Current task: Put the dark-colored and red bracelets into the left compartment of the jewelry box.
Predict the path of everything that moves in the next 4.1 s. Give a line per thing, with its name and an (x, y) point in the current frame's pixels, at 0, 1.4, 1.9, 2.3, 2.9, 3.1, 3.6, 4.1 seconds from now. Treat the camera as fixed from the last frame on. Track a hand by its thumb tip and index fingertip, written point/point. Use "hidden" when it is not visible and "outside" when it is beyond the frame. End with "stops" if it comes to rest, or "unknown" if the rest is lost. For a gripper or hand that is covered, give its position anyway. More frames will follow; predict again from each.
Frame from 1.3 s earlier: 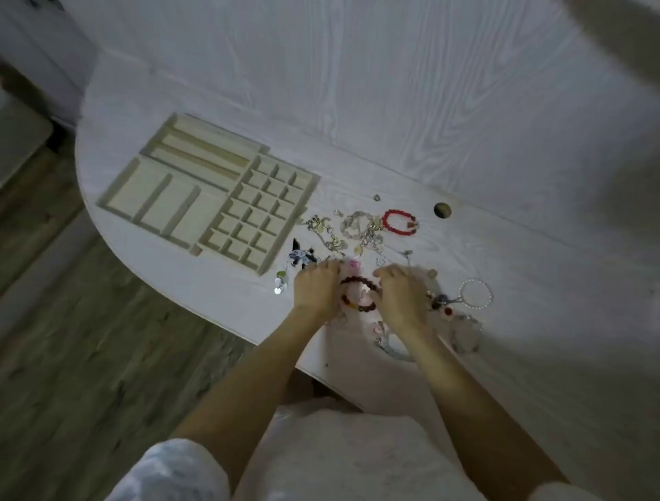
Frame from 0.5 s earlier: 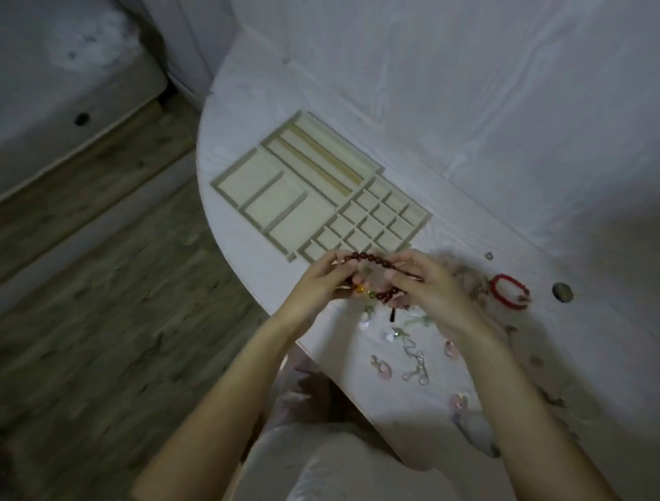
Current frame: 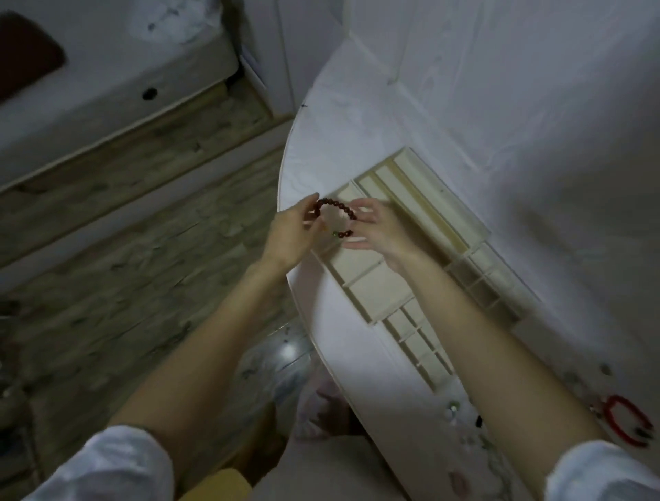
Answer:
dark beaded bracelet: (334, 218) (318, 225) (323, 230) stops
red beaded bracelet: (627, 420) (627, 420) (627, 420) (621, 416) (646, 453) (542, 402) (352, 219) (348, 208)
left hand: (321, 216)/(316, 195) (306, 239)/(311, 234) (493, 364)/(504, 349) (580, 431)/(601, 407) (646, 445)/(644, 447) (547, 400)/(556, 381) (337, 221)/(353, 199) (329, 214)/(337, 206)
right hand: (350, 226)/(351, 208) (334, 211)/(335, 204) (521, 407)/(512, 398) (645, 464)/(640, 434) outside (557, 420)/(567, 401) (366, 232)/(375, 208) (371, 222)/(365, 208)

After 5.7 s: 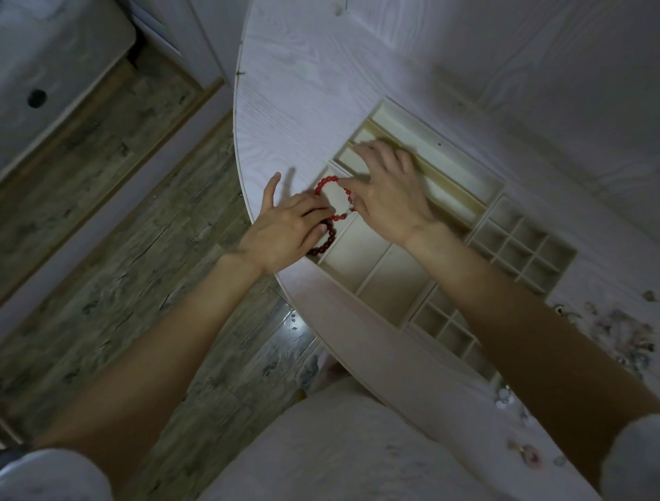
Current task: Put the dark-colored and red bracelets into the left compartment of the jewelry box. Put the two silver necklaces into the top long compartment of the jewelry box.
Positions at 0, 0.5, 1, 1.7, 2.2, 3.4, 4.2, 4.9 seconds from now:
dark silver chain necklace: hidden hidden (557, 341) (557, 341) (581, 334) (624, 380) (633, 390) (643, 378)
left hand: (324, 221)/(326, 210) (323, 216)/(324, 206) (582, 346)/(576, 335) (538, 331)/(552, 335) (588, 341)/(569, 331) (615, 362)/(632, 358) (645, 406)/(658, 402) outside
right hand: (357, 193)/(348, 178) (358, 198)/(351, 182) (621, 373)/(611, 362) (637, 376)/(635, 365) (631, 354)/(628, 359) outside outside outside

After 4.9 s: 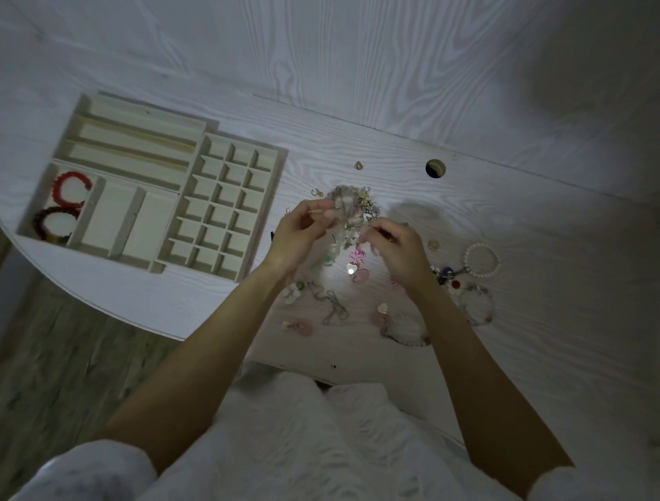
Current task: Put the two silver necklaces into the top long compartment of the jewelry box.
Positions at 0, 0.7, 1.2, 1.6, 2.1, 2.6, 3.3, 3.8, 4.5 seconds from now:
dark silver chain necklace: (349, 227) (373, 225) (405, 223) (392, 221) (390, 223) (386, 225) (339, 232) (184, 159) (149, 125)
left hand: (331, 215)/(335, 209) (375, 238)/(375, 216) (390, 238)/(398, 235) (370, 230)/(381, 227) (383, 231)/(386, 230) (389, 225)/(388, 228) (329, 241)/(340, 225) (109, 147)/(116, 148) (97, 106)/(94, 107)
right hand: (363, 233)/(357, 242) (395, 205)/(382, 218) (425, 202)/(423, 229) (415, 207)/(426, 232) (400, 215)/(396, 219) (394, 211)/(389, 221) (353, 222)/(330, 220) (251, 149)/(238, 146) (190, 118)/(195, 119)

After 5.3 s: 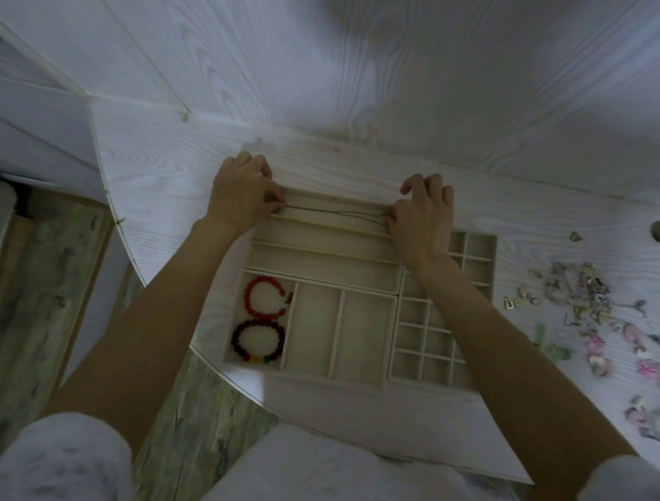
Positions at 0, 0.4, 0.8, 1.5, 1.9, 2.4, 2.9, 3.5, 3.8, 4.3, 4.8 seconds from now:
bright silver chain necklace: (627, 307) (627, 307) (627, 307) (627, 307) (627, 307) (627, 307) (627, 307) (625, 317) (648, 306) outside outside
left hand: (277, 209)/(275, 199) (266, 196)/(266, 196) (266, 195)/(263, 190) (267, 202)/(265, 195) (278, 189)/(278, 193) (501, 291)/(497, 284) (616, 346)/(601, 328) (633, 310)/(638, 307) outside outside outside
right hand: (402, 223)/(401, 225) (407, 215)/(406, 216) (406, 217)/(403, 212) (397, 211)/(394, 216) (418, 216)/(417, 218) (550, 324)/(540, 315) (656, 363)/(645, 350) (650, 346)/outside outside outside outside

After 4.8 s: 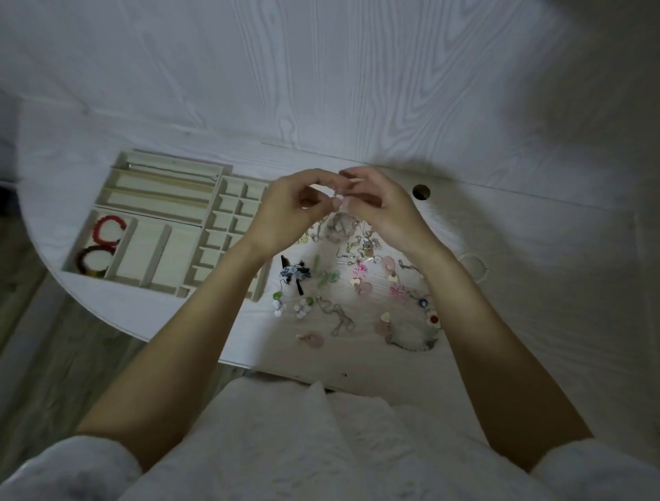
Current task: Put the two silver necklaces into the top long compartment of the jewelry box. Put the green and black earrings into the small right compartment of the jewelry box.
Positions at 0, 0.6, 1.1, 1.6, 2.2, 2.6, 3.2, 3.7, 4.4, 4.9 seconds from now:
bright silver chain necklace: (339, 201) (261, 210) (179, 186) (167, 184) (169, 192) (170, 194) (174, 195) (171, 193) (164, 190) (164, 190)
left hand: (338, 202)/(347, 184) (220, 205)/(215, 196) (127, 192)/(133, 188) (112, 180)/(117, 177) (118, 184)/(118, 179) (118, 194)/(116, 186) (124, 188)/(123, 184) (117, 190)/(114, 185) (213, 211)/(218, 215) (306, 288)/(306, 273)
right hand: (342, 199)/(338, 175) (293, 222)/(288, 235) (214, 182)/(201, 183) (204, 183)/(204, 182) (212, 195)/(210, 193) (222, 204)/(216, 202) (225, 203)/(221, 202) (226, 206)/(220, 203) (291, 242)/(300, 243) (338, 274)/(338, 268)

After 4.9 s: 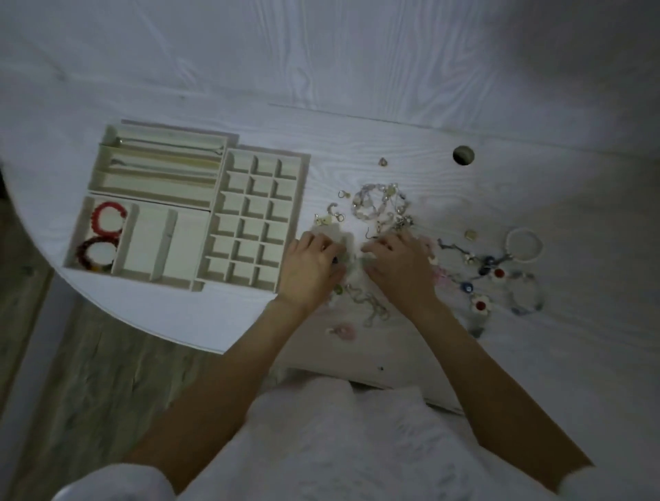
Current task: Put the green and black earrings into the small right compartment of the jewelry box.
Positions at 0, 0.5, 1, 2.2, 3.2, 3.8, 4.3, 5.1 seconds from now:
pale green earring: hidden hidden (332, 256) (229, 207) stops
pale green earring: (366, 259) (366, 259) hidden hidden hidden hidden hidden (345, 252)
left hand: (334, 277)/(334, 260) (333, 273)/(332, 269) (336, 260)/(325, 252) (208, 213)/(215, 200) (214, 215)/(219, 203) (219, 212)/(224, 205) (285, 249)/(285, 235) (285, 249)/(287, 233)
right hand: (371, 260)/(371, 253) (377, 254)/(369, 246) (342, 251)/(338, 244) (240, 202)/(241, 202) (239, 204)/(242, 207) (267, 185)/(256, 179) (375, 258)/(368, 247) (358, 260)/(364, 257)

